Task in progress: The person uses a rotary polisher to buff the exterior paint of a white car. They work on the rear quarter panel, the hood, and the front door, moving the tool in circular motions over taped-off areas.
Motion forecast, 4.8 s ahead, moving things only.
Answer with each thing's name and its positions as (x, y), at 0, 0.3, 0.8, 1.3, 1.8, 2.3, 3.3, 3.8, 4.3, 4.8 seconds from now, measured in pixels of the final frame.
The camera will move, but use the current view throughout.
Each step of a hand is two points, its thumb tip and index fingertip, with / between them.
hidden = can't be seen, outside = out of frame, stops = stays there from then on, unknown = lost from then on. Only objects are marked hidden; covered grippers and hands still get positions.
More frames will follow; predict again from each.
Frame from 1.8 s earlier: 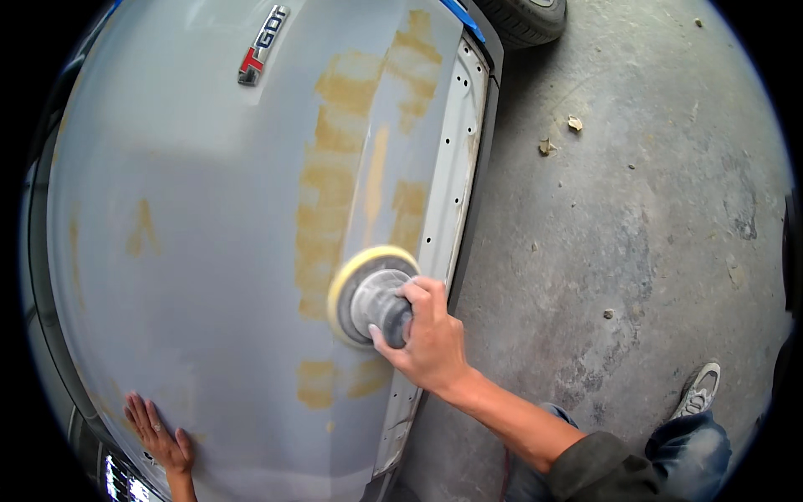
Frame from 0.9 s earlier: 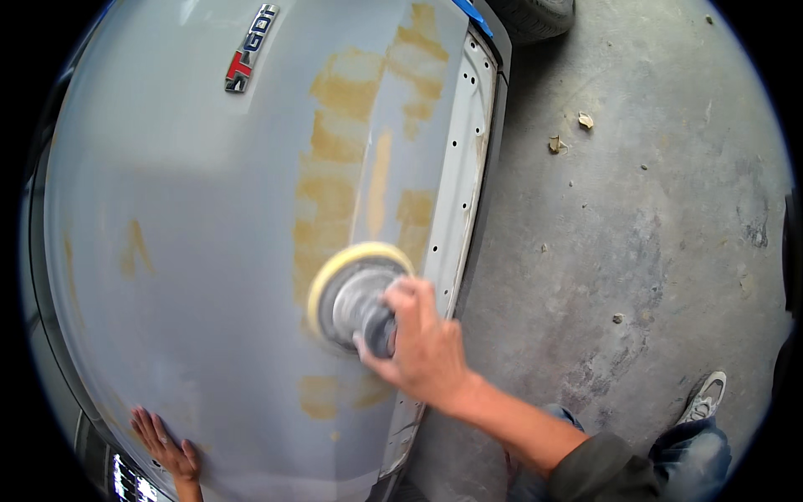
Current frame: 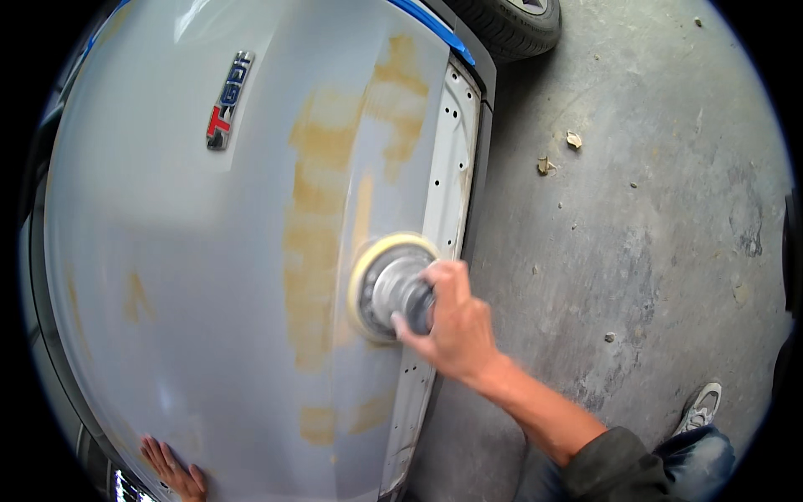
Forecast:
rotary polisher with yellow pad: (398, 289) (381, 231) (390, 164) (380, 203) (367, 395) (354, 402) (391, 491) (433, 453) (589, 374) (362, 499)
red air hose: (514, 436) (521, 413) (539, 352) (525, 386) (486, 413) (486, 430) (495, 478) outside outside outside
right hand: (397, 315)/(421, 271) (382, 263)/(409, 213) (396, 177)/(424, 130) (387, 224)/(417, 174) (371, 416)/(378, 391) (363, 428)/(367, 405) outside/(394, 489) (442, 470)/(457, 448) (570, 395)/(625, 356) outside/(377, 477)

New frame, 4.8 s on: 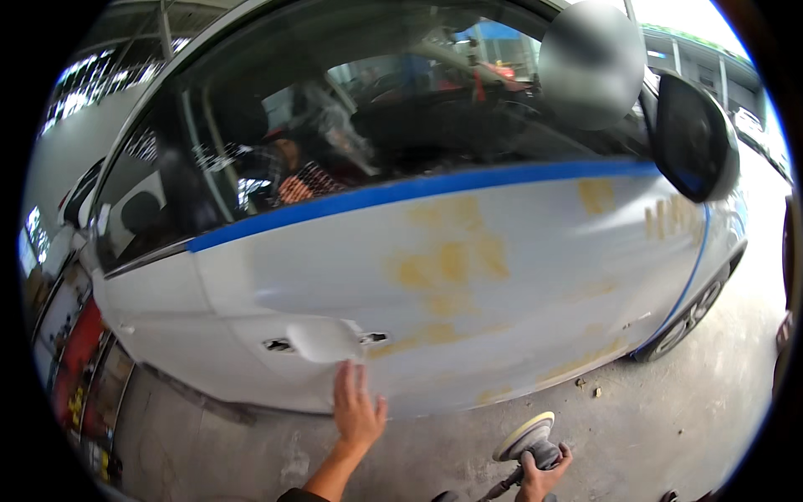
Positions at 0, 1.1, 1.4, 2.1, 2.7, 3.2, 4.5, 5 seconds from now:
rotary polisher with yellow pad: (529, 443) (245, 307) (245, 282) (214, 304) (216, 311) (233, 327) (265, 313) (262, 292)
red air hose: (487, 497) (191, 450) (186, 450) (198, 451) (208, 455) (230, 472) (228, 461) (216, 454)
left hand: (382, 399)/(364, 374) (277, 436)/(301, 458) (273, 417)/(294, 441) (274, 441)/(289, 447) (279, 450)/(284, 438) (293, 460)/(291, 443) (304, 464)/(307, 454) (312, 471)/(321, 469)
right hand: (523, 450)/(558, 439) (237, 336)/(251, 293) (234, 313)/(251, 273) (203, 332)/(210, 292) (205, 339)/(209, 301) (219, 356)/(226, 324) (243, 348)/(260, 313) (244, 331)/(258, 288)

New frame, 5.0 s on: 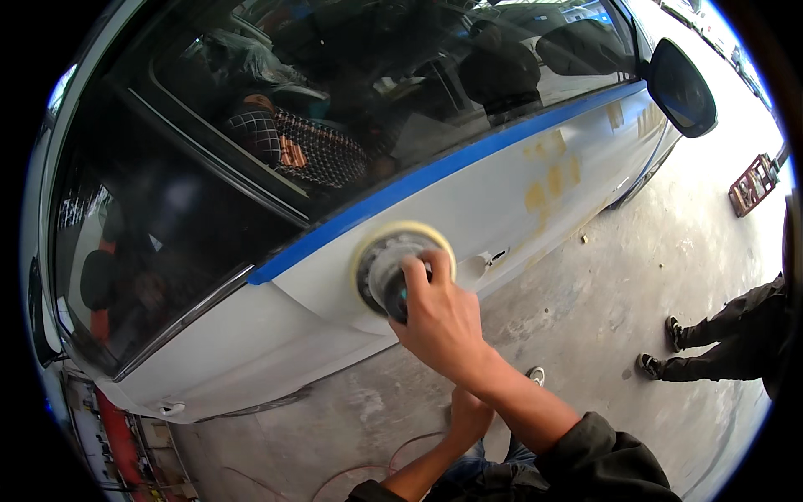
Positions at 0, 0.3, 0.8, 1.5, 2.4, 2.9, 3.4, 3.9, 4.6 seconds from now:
rotary polisher with yellow pad: (401, 271) (400, 262) (432, 280) (461, 261) (490, 206) (484, 244) (424, 303) (382, 319) (449, 266)
red air hose: (412, 442) (421, 444) (432, 434) (451, 431) (516, 332) (460, 416) (425, 475) (441, 444) (442, 446)
left hand: (500, 384)/(494, 381) (503, 379)/(498, 375) (522, 379)/(512, 375) (543, 364)/(533, 359) (552, 335)/(540, 333) (530, 357)/(519, 345) (473, 390)/(466, 381) (453, 396)/(444, 394) (438, 380)/(417, 363)
right hand: (398, 319)/(404, 270) (401, 305)/(407, 259) (425, 317)/(435, 267) (456, 293)/(472, 247) (483, 251)/(502, 206) (474, 273)/(503, 238) (408, 331)/(435, 295) (377, 342)/(385, 313) (415, 302)/(458, 272)

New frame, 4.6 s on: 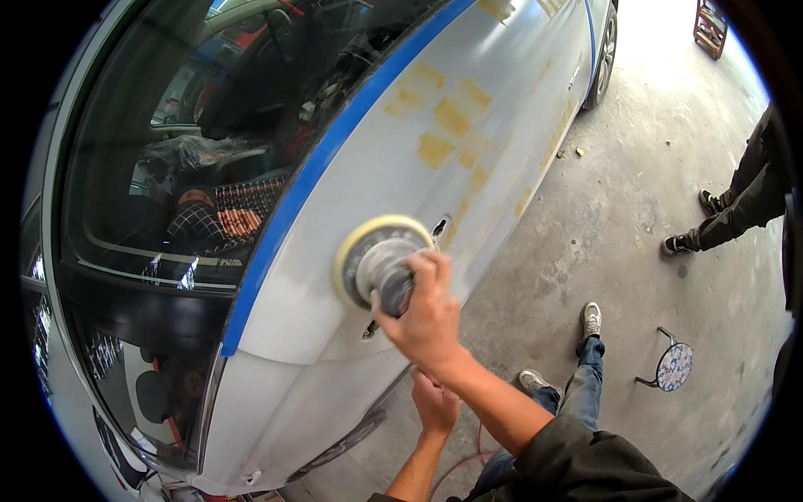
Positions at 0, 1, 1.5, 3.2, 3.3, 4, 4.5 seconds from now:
rotary polisher with yellow pad: (385, 265) (399, 248) (431, 179) (419, 170) (421, 161) (468, 84) (482, 87)
red air hose: (478, 442) (501, 417) hidden (540, 359) (541, 355) (551, 226) (560, 230)
left hand: (449, 376)/(427, 363) (506, 351)/(497, 341) (563, 295)/(556, 293) (598, 246)/(571, 240) (596, 251)/(571, 244) (578, 221)/(551, 221) (584, 221)/(563, 231)
right hand: (370, 315)/(392, 269) (402, 295)/(408, 245) (442, 232)/(447, 174) (446, 193)/(427, 143) (446, 197)/(425, 147) (468, 102)/(487, 63) (485, 110)/(502, 70)

